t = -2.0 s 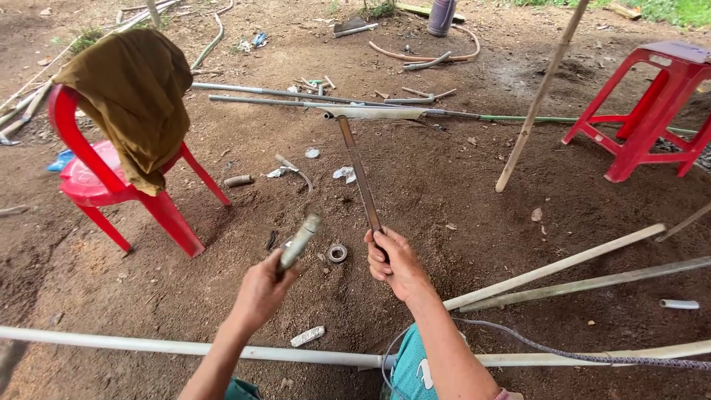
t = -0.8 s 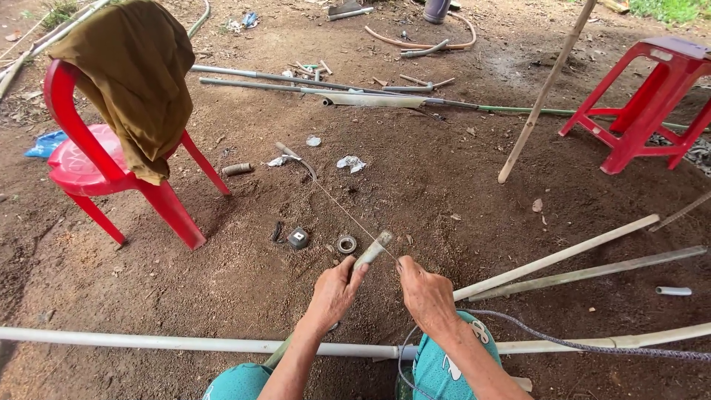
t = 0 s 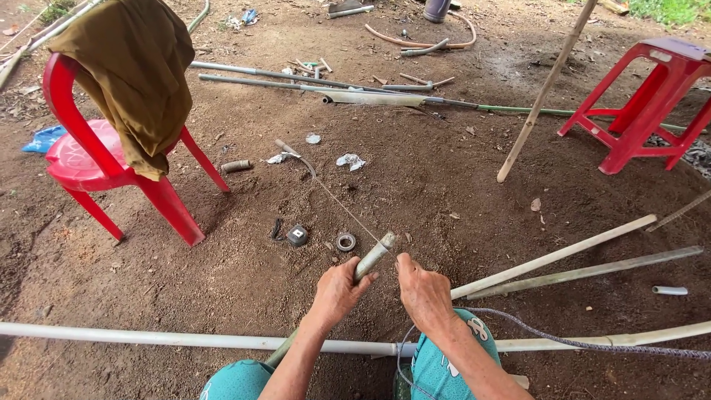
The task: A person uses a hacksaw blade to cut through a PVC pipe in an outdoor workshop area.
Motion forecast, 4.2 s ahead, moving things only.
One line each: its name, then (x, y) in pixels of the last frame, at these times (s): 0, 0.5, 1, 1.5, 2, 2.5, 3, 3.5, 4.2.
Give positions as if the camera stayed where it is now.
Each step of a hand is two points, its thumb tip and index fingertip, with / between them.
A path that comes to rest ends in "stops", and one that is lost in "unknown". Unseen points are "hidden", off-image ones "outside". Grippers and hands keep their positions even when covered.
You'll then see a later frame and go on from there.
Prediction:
long hacksaw blade: (355, 218) (353, 215) (343, 216) (340, 213) (345, 217) (345, 215) (343, 227) stops
left hand: (378, 276)/(365, 280) (369, 271)/(362, 270) (364, 270)/(355, 273) (371, 274)/(360, 278) (348, 250)/(360, 271) (367, 264)/(357, 280) (353, 256)/(345, 276) (357, 260)/(355, 282) (352, 263)/(347, 283)
right hand: (398, 268)/(402, 269) (392, 264)/(396, 267) (383, 256)/(385, 261) (385, 257)/(386, 264) (394, 258)/(392, 265) (389, 260)/(390, 267) (393, 263)/(394, 271) (394, 264)/(391, 270) (394, 268)/(390, 277)

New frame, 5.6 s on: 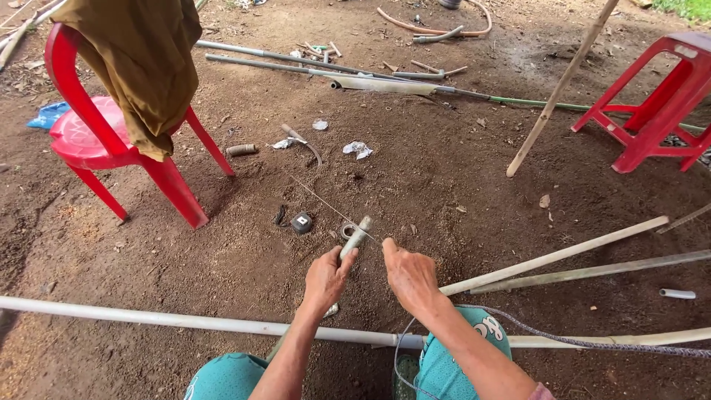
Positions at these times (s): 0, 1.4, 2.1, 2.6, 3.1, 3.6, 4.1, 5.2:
grey-green PVC pipe: (319, 289) (301, 285) (316, 290) (307, 291) (315, 290) stops
left hand: (358, 253)/(348, 272) (337, 247)/(335, 266) (355, 254)/(351, 272) (348, 254)/(339, 271) (353, 253)/(349, 266) (359, 256)/(348, 261) stops
right hand: (391, 252)/(390, 261) (397, 263)/(394, 271) (395, 257)/(387, 264) (400, 267)/(392, 273) (396, 261)/(391, 267) (392, 256)/(388, 263) stops

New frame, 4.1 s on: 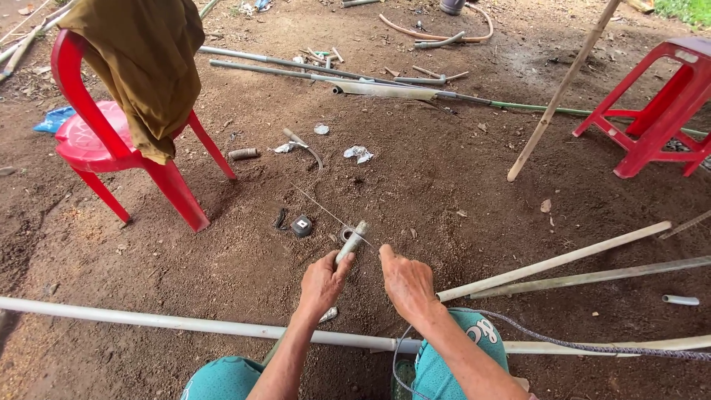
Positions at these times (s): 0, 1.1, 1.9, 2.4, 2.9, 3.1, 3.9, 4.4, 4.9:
left hand: (354, 257)/(348, 270) (358, 259)/(349, 268) (358, 257)/(349, 274) (341, 250)/(336, 267) (340, 250)/(335, 268) (352, 257)/(346, 272) (349, 255)/(343, 271) (340, 250)/(333, 269) (341, 249)/(337, 269)

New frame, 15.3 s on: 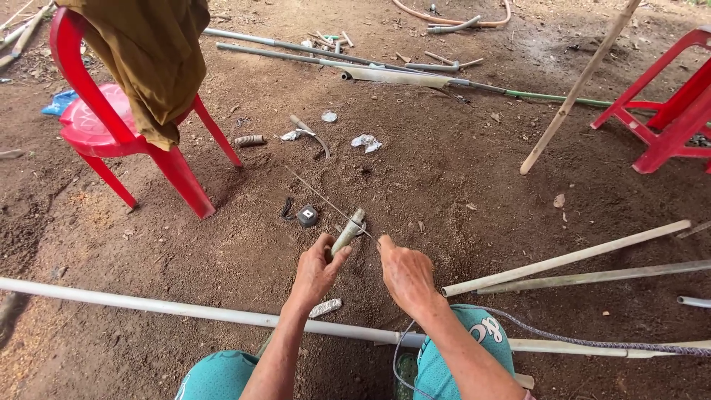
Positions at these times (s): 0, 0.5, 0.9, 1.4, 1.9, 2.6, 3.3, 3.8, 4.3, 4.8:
left hand: (351, 252)/(340, 257) (350, 252)/(338, 252) (349, 247)/(343, 257) (327, 237)/(328, 250) (338, 241)/(337, 257) (341, 243)/(337, 257) (335, 241)/(327, 255) (346, 247)/(336, 261) (347, 247)/(337, 261) (341, 244)/(330, 259)

